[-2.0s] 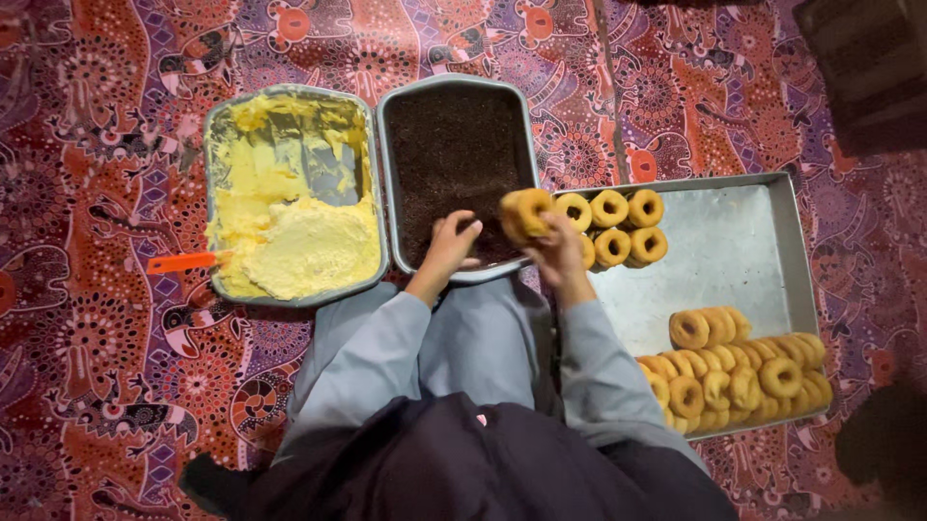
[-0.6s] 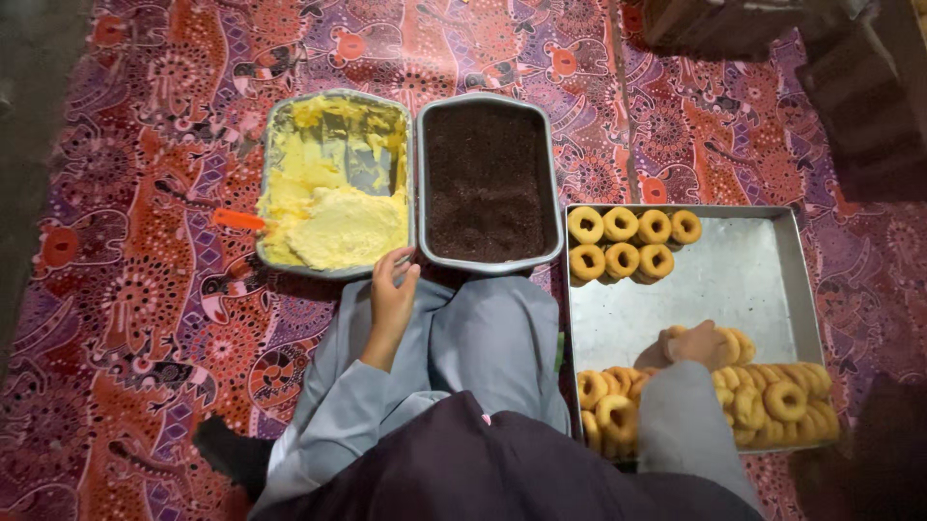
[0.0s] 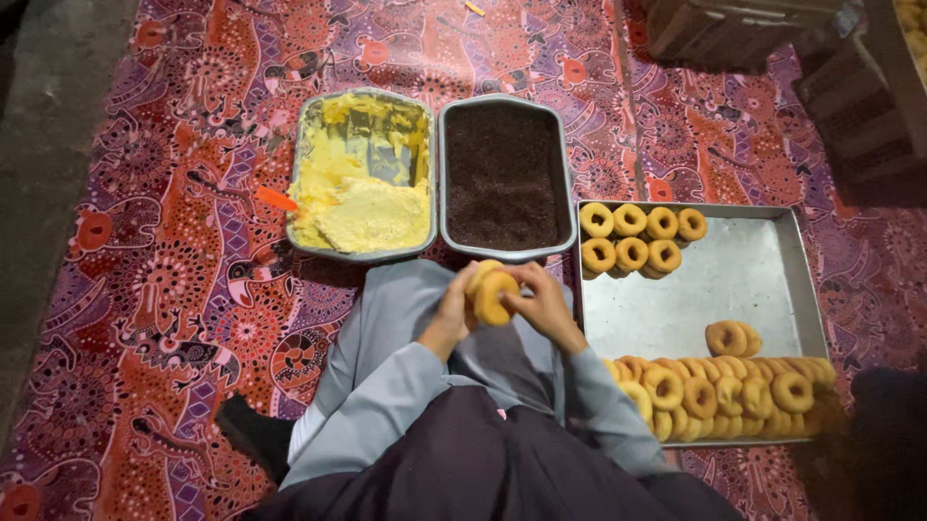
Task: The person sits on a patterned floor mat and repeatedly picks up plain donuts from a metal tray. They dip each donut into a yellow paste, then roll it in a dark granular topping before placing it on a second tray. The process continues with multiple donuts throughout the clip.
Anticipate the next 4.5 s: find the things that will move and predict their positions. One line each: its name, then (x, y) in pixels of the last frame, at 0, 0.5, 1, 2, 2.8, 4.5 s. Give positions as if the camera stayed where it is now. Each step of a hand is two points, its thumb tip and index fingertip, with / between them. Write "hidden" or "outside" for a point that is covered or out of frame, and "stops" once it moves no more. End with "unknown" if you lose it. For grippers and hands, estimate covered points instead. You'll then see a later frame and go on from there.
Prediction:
ring donut: (497, 297) (355, 272) (331, 249) (368, 220) (517, 218) (597, 291)
ring donut: (478, 285) (349, 278) (335, 279) (334, 258) (483, 210) hidden
left hand: (467, 263)/(491, 262) (338, 278)/(359, 265) (321, 281)/(339, 266) (318, 272)/(337, 256) (482, 225)/(475, 219) (461, 214)/(468, 211)
right hand: (506, 294)/(507, 268) (373, 285)/(365, 263) (348, 260)/(339, 247) (364, 233)/(360, 221) (520, 219)/(522, 211) (707, 292)/(746, 299)

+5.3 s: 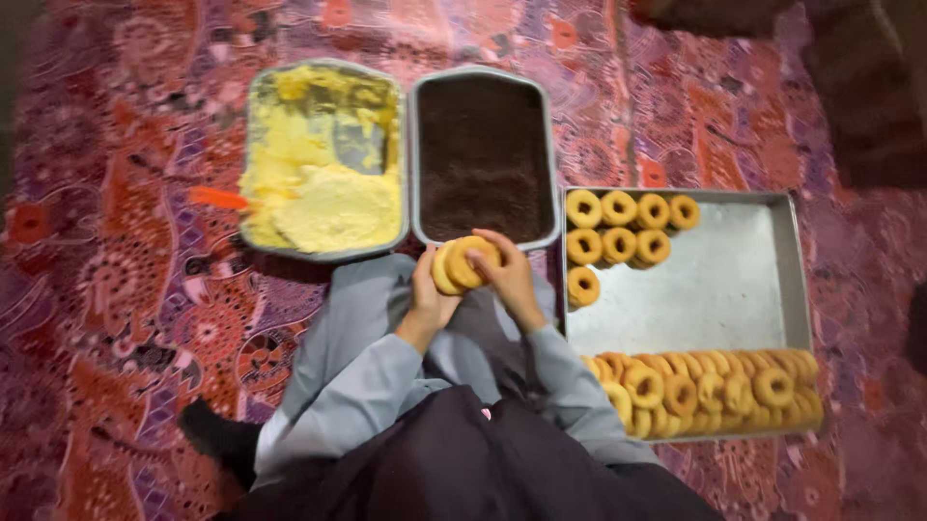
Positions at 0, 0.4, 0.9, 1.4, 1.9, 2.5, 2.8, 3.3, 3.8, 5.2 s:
ring donut: (475, 260) (340, 248) (340, 221) (335, 230) (328, 228) (361, 240) (501, 220) (512, 186) (579, 219) (617, 283)
ring donut: (449, 269) (342, 283) (332, 276) (334, 272) (326, 273) (363, 263) (470, 223) (482, 207) hidden hidden
ring donut: hidden hidden hidden hidden hidden hidden hidden (653, 362) (653, 362) (606, 386)
left hand: (431, 245)/(462, 239) (310, 275)/(324, 265) (289, 272)/(324, 258) (293, 271)/(320, 255) (287, 274)/(310, 255) (339, 255)/(355, 238) (460, 220)/(459, 214) (464, 195)/(476, 195) (481, 201)/(484, 195) (407, 265)/(414, 254)
right hand: (472, 254)/(480, 233) (347, 263)/(342, 240) (338, 247)/(328, 237) (338, 250)/(328, 238) (333, 251)/(325, 230) (379, 256)/(374, 232) (499, 213)/(504, 212) (516, 206)/(519, 188) (590, 230)/(590, 222) (595, 376)/(620, 364)

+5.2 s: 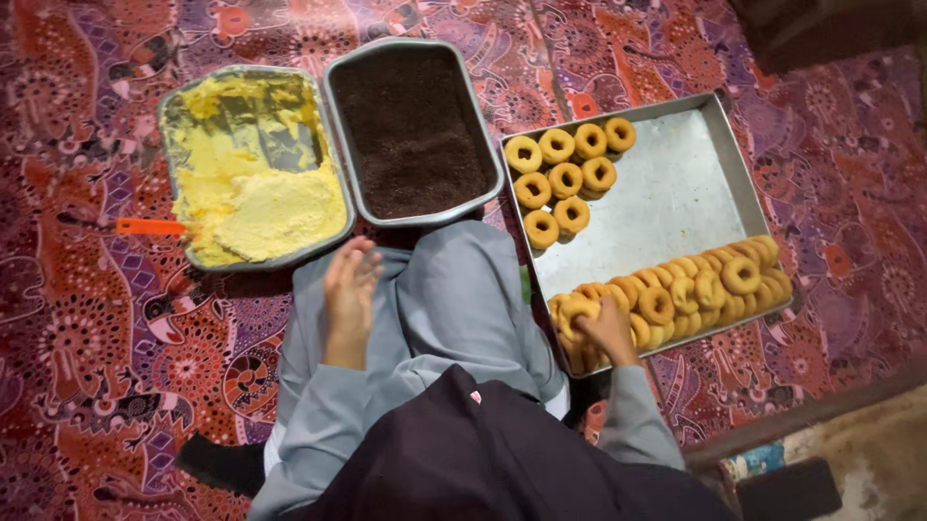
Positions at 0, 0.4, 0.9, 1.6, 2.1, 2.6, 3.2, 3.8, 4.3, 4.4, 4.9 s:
ring donut: (578, 316) (375, 284) (280, 309) (261, 291) (265, 291) (313, 257) (408, 171) (456, 171) (613, 206) (607, 208) (602, 213)
ring donut: hidden (426, 282) (291, 291) (274, 228) (265, 247) (328, 230) (453, 170) (445, 191) hidden hidden hidden
left hand: (358, 253)/(364, 240) (385, 278)/(380, 267) (272, 300)/(296, 281) (240, 303)/(265, 278) (248, 301)/(268, 274) (303, 258)/(321, 237) (411, 188)/(406, 186) (420, 187)/(431, 183) (381, 209)/(394, 201) (379, 211)/(392, 202) (373, 219)/(388, 209)
right hand: (572, 313)/(592, 295) (430, 273)/(418, 257) (308, 306)/(294, 276) (279, 253)/(259, 243) (280, 259)/(263, 247) (352, 234)/(343, 217) (474, 168)/(464, 153) (478, 171)/(475, 160) (625, 204)/(622, 206) (615, 202)/(613, 209) (644, 314)/(643, 294)

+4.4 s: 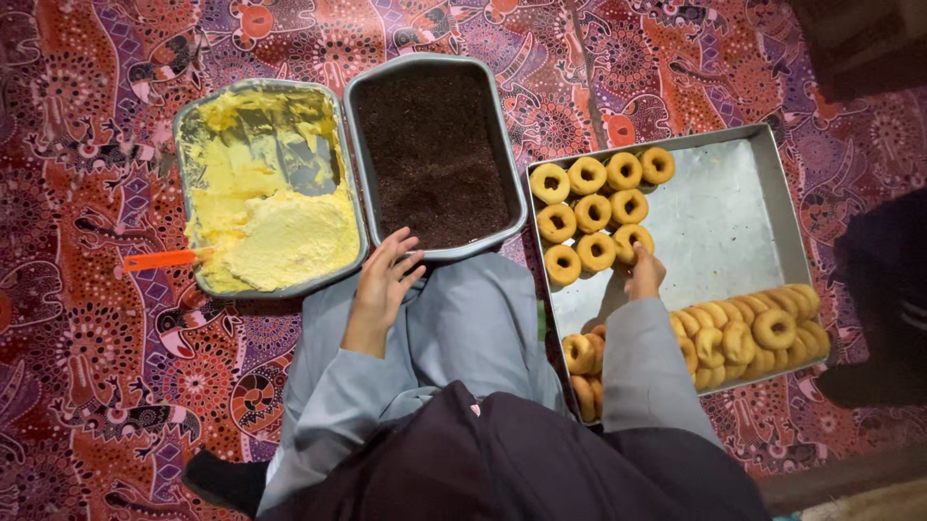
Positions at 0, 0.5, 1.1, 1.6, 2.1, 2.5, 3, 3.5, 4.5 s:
ring donut: hidden (666, 355) (728, 320) (505, 310) (373, 324) (259, 273) (267, 284) (253, 307) (426, 208)
ring donut: hidden hidden hidden (484, 313) (356, 316) (287, 325) (282, 308) (273, 314) (381, 259)
left hand: (391, 243)/(405, 230) (384, 253)/(400, 239) (398, 266)/(408, 254) (468, 282)/(497, 278) (343, 315)/(339, 301) (245, 336)/(271, 312) (244, 320)/(272, 294) (245, 318)/(271, 293) (357, 258)/(374, 242)
right hand: (640, 234)/(638, 240) (661, 355)/(662, 335) (740, 310)/(754, 302) (525, 307)/(532, 282) (376, 320)/(372, 303) (266, 293)/(252, 279) (279, 300)/(265, 287) (277, 315)/(263, 300) (416, 224)/(419, 215)

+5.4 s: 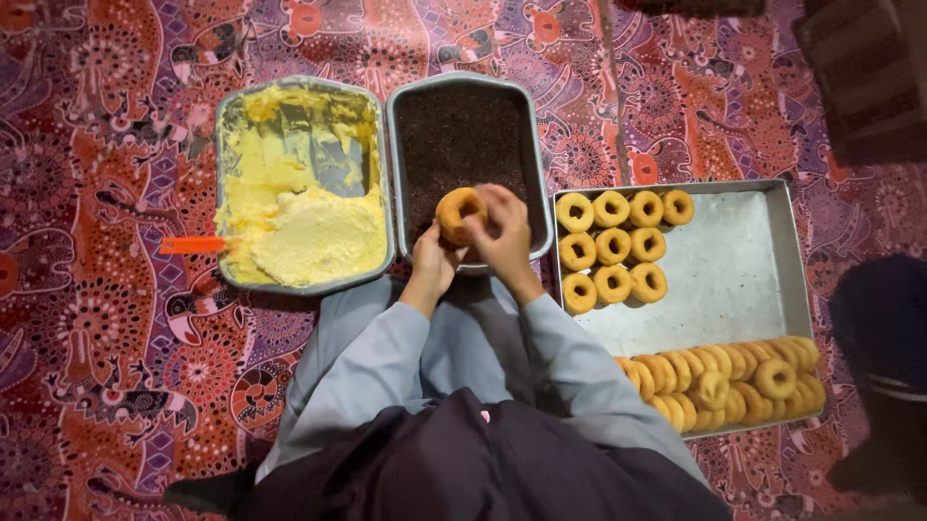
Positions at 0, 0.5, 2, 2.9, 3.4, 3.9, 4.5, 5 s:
ring donut: (462, 213) (686, 243) (678, 243) stops
ring donut: (710, 389) (710, 389) (670, 363) (298, 323) (287, 307) (279, 307) (403, 244) (446, 209)
ring donut: (775, 379) (775, 379) (709, 371) (289, 251) (298, 247) (293, 251) (465, 230) (485, 205)
left hand: (439, 218)/(456, 210) (461, 245)/(438, 212) (461, 297)/(457, 277) (263, 325)/(289, 306) (252, 312)/(281, 291) (256, 315)/(274, 292) (400, 246)/(401, 238) (428, 206)/(439, 211)
right hand: (475, 218)/(486, 194) (693, 245)/(687, 243) (669, 353)/(703, 353) (303, 280)/(297, 269) (303, 268)/(294, 257) (299, 269)/(288, 256) (469, 228)/(471, 218) (496, 218)/(494, 199)

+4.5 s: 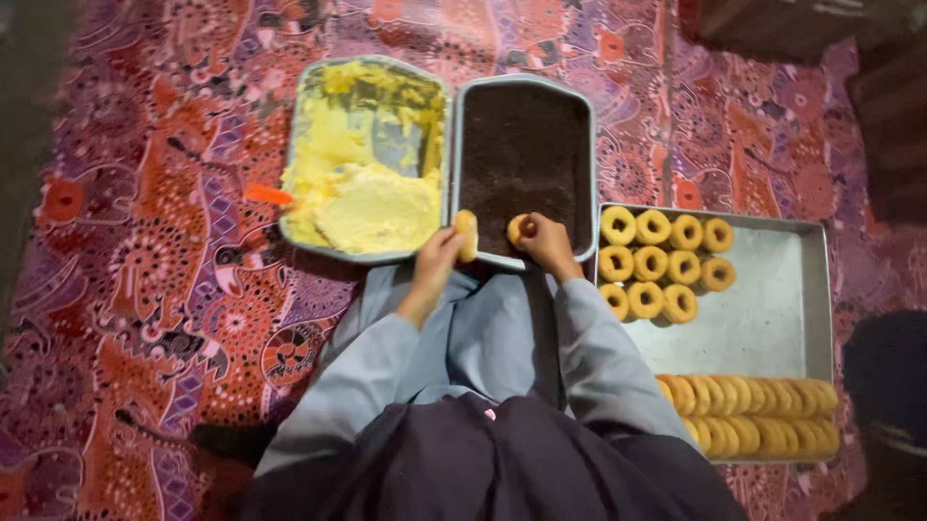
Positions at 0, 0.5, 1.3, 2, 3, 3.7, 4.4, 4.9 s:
ring donut: (465, 234) (505, 207) hidden hidden hidden hidden hidden hidden
ring donut: (521, 230) (550, 207) (727, 293) (716, 303) stops
ring donut: hidden hidden hidden hidden hidden hidden (611, 381) (474, 332)
ring donut: hidden hidden hidden hidden hidden hidden (638, 378) (510, 328)
left hand: (460, 237)/(460, 230) (485, 203)/(495, 209) (499, 228)/(505, 229) (434, 275)/(453, 279) (432, 271)/(450, 274) (431, 272)/(449, 274) (429, 276)/(444, 278) (469, 299)/(498, 287)
right hand: (524, 228)/(527, 219) (557, 221)/(557, 202) (734, 292)/(731, 289) (620, 203)/(629, 193) (496, 171)/(504, 162) (532, 223)/(540, 202) (593, 390)/(617, 376) (511, 329)/(514, 301)

